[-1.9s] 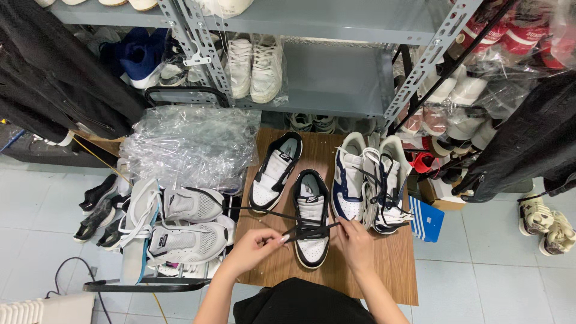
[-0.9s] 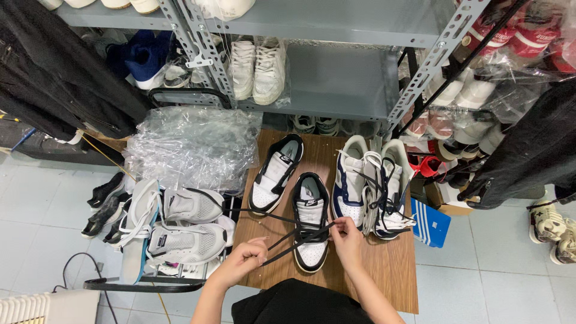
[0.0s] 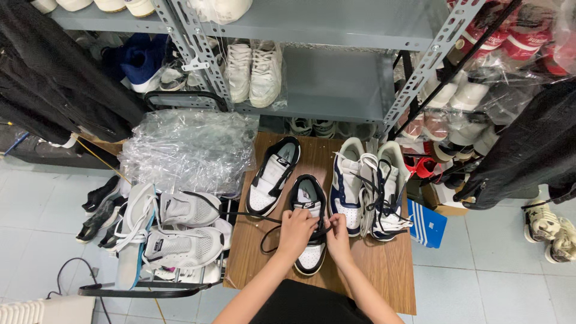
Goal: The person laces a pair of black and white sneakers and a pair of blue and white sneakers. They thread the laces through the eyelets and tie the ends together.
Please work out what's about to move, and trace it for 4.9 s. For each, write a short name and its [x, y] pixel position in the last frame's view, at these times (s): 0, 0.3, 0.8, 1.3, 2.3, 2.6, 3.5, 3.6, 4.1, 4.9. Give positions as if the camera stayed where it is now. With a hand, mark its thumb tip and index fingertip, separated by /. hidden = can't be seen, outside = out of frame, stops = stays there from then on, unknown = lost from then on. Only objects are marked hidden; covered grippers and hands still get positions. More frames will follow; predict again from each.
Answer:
black shoelace: [311, 234] [314, 234] [300, 222] [276, 209] [310, 226] [305, 223] [289, 217] [292, 217] [298, 236] [301, 234]
left hand: [315, 227]/[317, 220] [318, 225]/[316, 222] [277, 210]/[279, 208] [156, 191]/[150, 198] [267, 214]/[265, 207] [241, 199]/[239, 192] [209, 198]/[207, 188] [226, 202]/[224, 191] [275, 226]/[277, 217] [283, 225]/[279, 222]
right hand: [326, 221]/[331, 219] [326, 219]/[330, 209] [327, 223]/[321, 212] [320, 224]/[320, 213] [362, 250]/[369, 241] [333, 258]/[345, 239] [302, 229]/[303, 230] [306, 231]/[303, 230] [282, 276]/[276, 268] [258, 294]/[251, 283]

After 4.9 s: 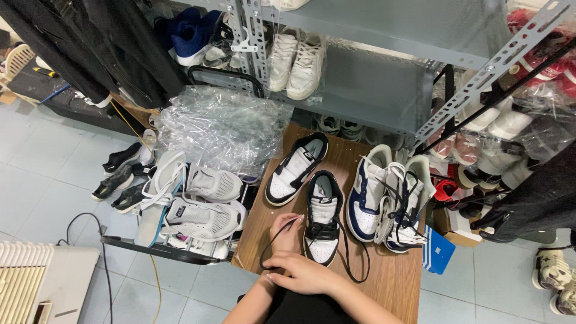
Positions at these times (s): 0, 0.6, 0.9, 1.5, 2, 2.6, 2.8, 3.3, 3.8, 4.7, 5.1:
black shoelace: [315, 232] [307, 228] [311, 228] [311, 229] [325, 231] [353, 215] [357, 216] [337, 228] [336, 229] [356, 226] [352, 228]
left hand: [300, 219]/[296, 216] [302, 217]/[297, 215] [303, 218]/[299, 218] [303, 217]/[303, 213] [313, 215]/[309, 207] [316, 227]/[317, 209] [321, 240]/[318, 210] [326, 210]/[322, 198] [332, 201]/[330, 198] stops
right hand: [271, 278]/[265, 266] [316, 228]/[314, 223] [319, 222]/[317, 216] [316, 221]/[315, 215] [331, 220]/[333, 218] [470, 212]/[474, 217] [508, 220]/[510, 226] [420, 281]/[411, 272] [344, 223]/[350, 229] [492, 265]/[488, 276] [483, 260]/[481, 254]

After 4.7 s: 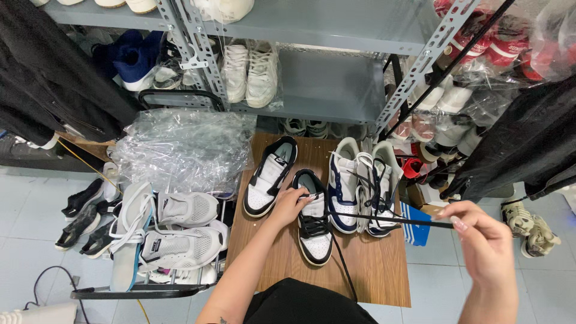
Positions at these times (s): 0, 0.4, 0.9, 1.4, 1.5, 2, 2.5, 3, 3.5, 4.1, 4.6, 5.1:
black shoelace: [333, 216] [330, 219] [321, 222] [318, 221] [318, 221] [317, 221] [316, 222] [314, 220] [308, 221] [293, 209] [284, 204] [283, 207]
left hand: [310, 200]/[306, 195] [309, 200]/[306, 195] [306, 215]/[309, 195] [306, 214]/[307, 197] [306, 214]/[307, 197] [307, 212]/[305, 196] [303, 209]/[304, 197] [303, 203]/[304, 195] [299, 218]/[295, 209] [246, 204]/[245, 201] [186, 179]/[186, 180] [182, 179]/[171, 170]
right hand: [456, 225]/[454, 235] [448, 222]/[445, 217] [333, 217]/[334, 213] [324, 214]/[325, 211] [323, 214]/[324, 211] [324, 213]/[324, 211] [318, 212]/[320, 211] [316, 208]/[321, 203] [306, 198]/[310, 194] stops

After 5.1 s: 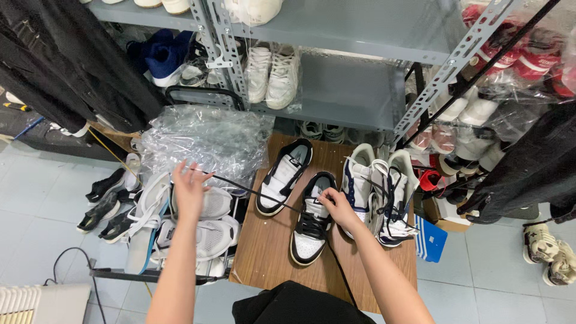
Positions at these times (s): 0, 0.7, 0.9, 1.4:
black shoelace: [295, 210] [310, 220] stops
left hand: [200, 174]/[190, 164] [306, 212]/[302, 211] [306, 208]/[303, 207] [308, 226]/[296, 214]

